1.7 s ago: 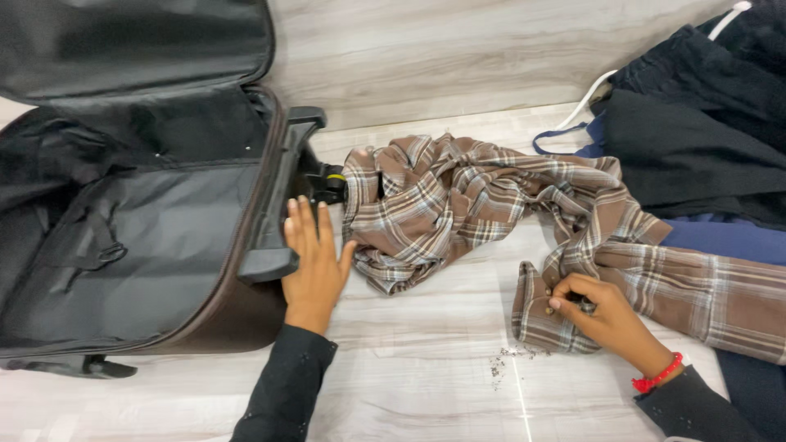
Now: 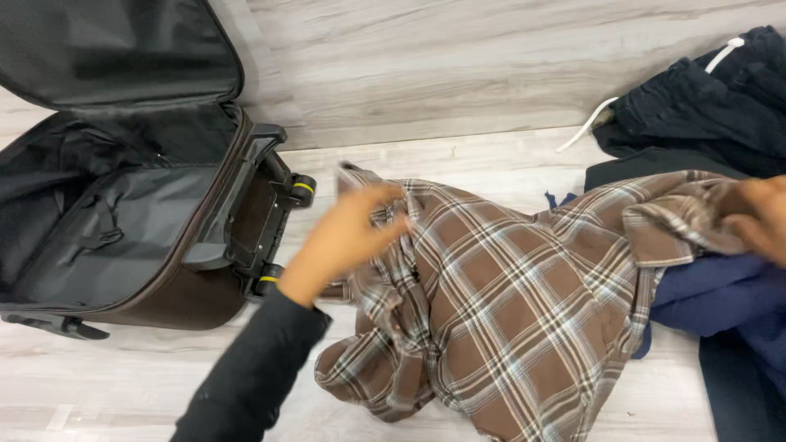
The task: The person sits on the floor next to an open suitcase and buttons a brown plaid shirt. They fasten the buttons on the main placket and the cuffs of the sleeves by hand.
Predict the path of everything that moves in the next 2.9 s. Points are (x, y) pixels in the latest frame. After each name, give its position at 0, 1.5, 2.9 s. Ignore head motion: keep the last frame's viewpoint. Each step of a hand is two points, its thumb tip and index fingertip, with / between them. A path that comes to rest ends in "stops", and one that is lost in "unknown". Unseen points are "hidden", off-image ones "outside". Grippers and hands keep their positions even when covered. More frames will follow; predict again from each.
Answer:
brown plaid shirt: (516, 301) (483, 234) (441, 278)
left hand: (398, 222)/(388, 195) (561, 315)/(537, 294) (546, 327)/(523, 283)

